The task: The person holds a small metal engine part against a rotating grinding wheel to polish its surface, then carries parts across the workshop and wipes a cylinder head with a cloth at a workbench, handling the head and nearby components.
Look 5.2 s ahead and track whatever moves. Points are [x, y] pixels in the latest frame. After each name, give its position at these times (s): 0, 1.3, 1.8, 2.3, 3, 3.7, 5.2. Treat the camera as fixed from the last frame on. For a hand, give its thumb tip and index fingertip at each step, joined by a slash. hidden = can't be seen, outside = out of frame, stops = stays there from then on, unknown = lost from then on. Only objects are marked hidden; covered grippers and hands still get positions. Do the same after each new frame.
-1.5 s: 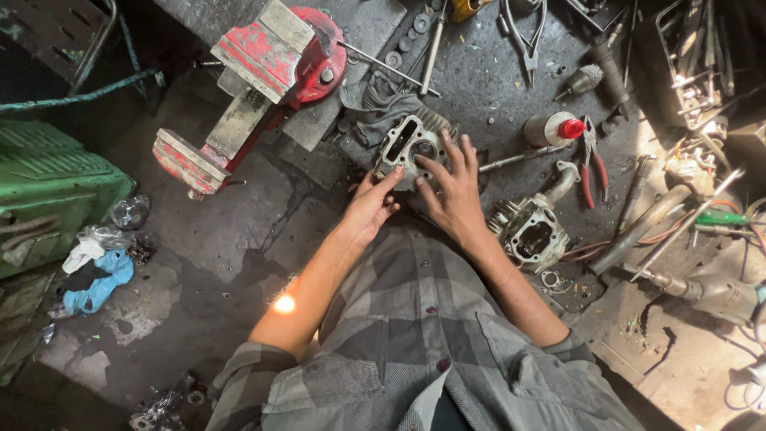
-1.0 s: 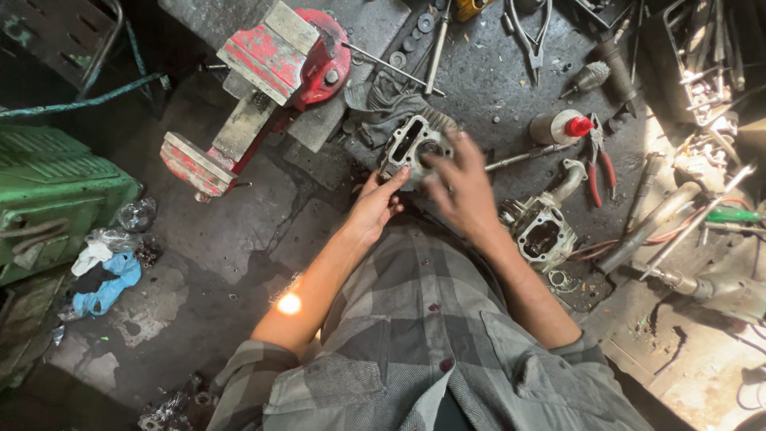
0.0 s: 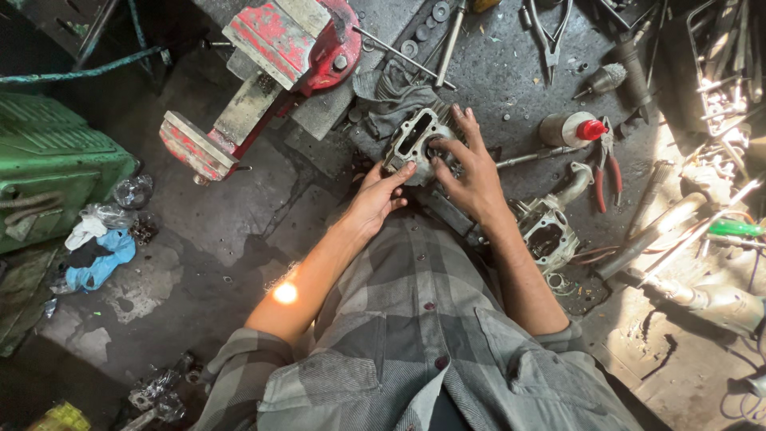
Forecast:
finned aluminium cylinder head: [423, 144] [428, 144] [428, 143] [422, 142] [436, 150] [434, 156] [432, 158]
left hand: [418, 158]/[413, 156] [422, 158]/[415, 149] [422, 153]/[421, 148] [397, 163]/[407, 155] [448, 95]/[453, 70] [415, 172]/[404, 157] [417, 173]/[411, 150]
right hand: [422, 152]/[420, 129] [471, 101]/[492, 56] [374, 24]/outside outside [425, 202]/[423, 199] [431, 169]/[448, 160] [426, 168]/[430, 147]

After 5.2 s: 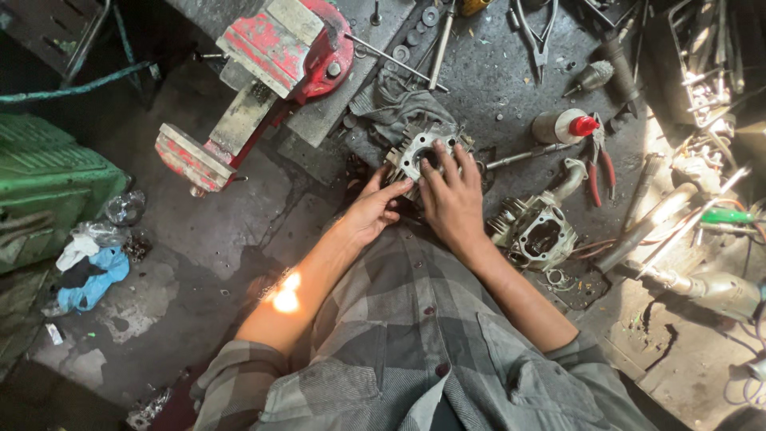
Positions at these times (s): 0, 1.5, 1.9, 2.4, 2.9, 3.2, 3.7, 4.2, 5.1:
finned aluminium cylinder head: [429, 162] [425, 164] [424, 162] [424, 163] [427, 167] [416, 159] [413, 153] [427, 154] [424, 152]
left hand: [414, 177]/[406, 155] [412, 180]/[388, 154] [413, 181]/[389, 154] [415, 182]/[393, 154] [412, 180]/[397, 153] [404, 176]/[397, 155] [395, 167]/[392, 156] [408, 169]/[396, 147] [415, 162]/[398, 142]
right hand: [423, 172]/[426, 151] [417, 174]/[420, 153] [417, 171]/[422, 154] [416, 170]/[420, 153] [418, 171]/[426, 150] [411, 162]/[429, 147] [567, 62]/[583, 52] [441, 139]/[453, 132] [427, 148]/[435, 133]

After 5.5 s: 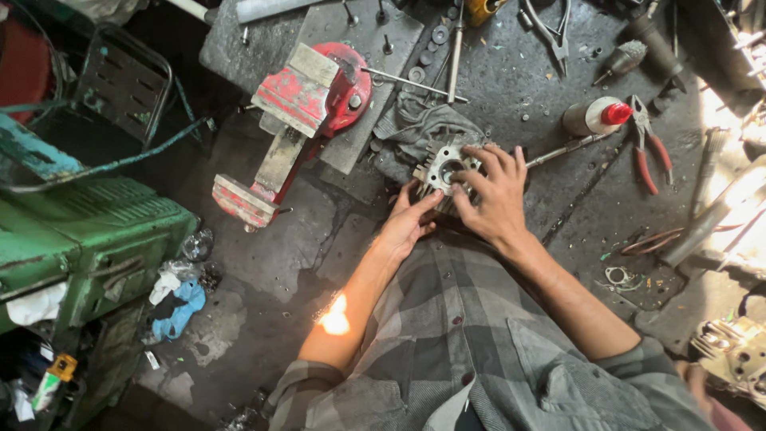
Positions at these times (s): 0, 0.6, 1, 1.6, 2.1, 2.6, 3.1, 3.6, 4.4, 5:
right hand: [449, 184]/[450, 168] [449, 185]/[446, 169] [446, 192]/[444, 168] [449, 186]/[449, 167] [447, 178]/[449, 159] [442, 176]/[447, 159] [440, 174]/[443, 156] [446, 175]/[449, 159] [511, 86]/[511, 77] [418, 136]/[411, 120]

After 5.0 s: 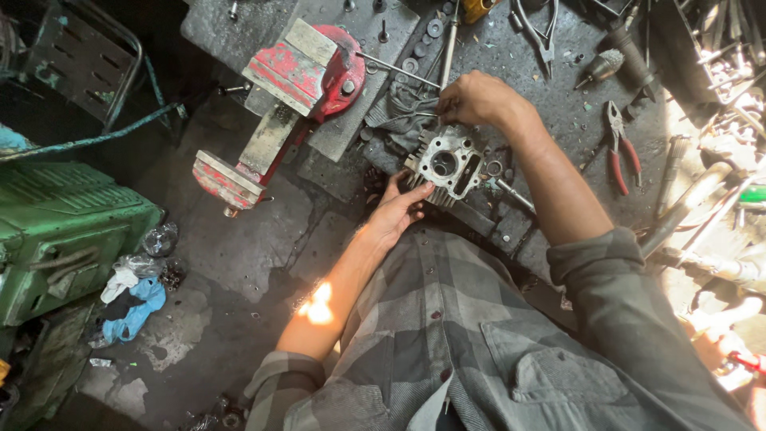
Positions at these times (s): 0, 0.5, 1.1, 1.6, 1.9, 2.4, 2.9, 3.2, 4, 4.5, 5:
steel engine valve: [421, 115] [433, 137] [445, 162] [443, 164] [442, 165] [443, 158] hidden hidden hidden [440, 163] hidden
right hand: [416, 123]/[409, 108] [468, 88]/[453, 74] [446, 142]/[460, 136] [446, 151]/[453, 140] [443, 156]/[449, 143] [436, 169]/[444, 133] [435, 171]/[437, 153] [435, 170]/[434, 154] stops

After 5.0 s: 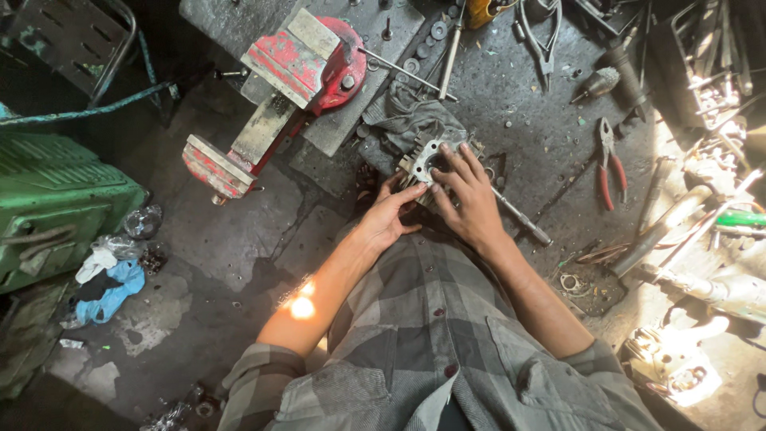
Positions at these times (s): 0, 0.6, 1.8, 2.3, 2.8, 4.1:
grey cloth rag: [414, 120] [414, 120] [414, 120] [414, 120] [414, 120] [443, 84]
steel engine valve: hidden hidden hidden [630, 78] [411, 27] hidden
left hand: [427, 182]/[409, 166] [427, 182]/[407, 165] [427, 181]/[407, 162] [429, 173]/[410, 155] [411, 184]/[401, 165] [424, 136]/[436, 119]
right hand: [427, 179]/[427, 160] [429, 174]/[434, 156] [428, 164]/[436, 145] [640, 39]/[631, 33] [368, 13]/outside [466, 132]/[470, 114]

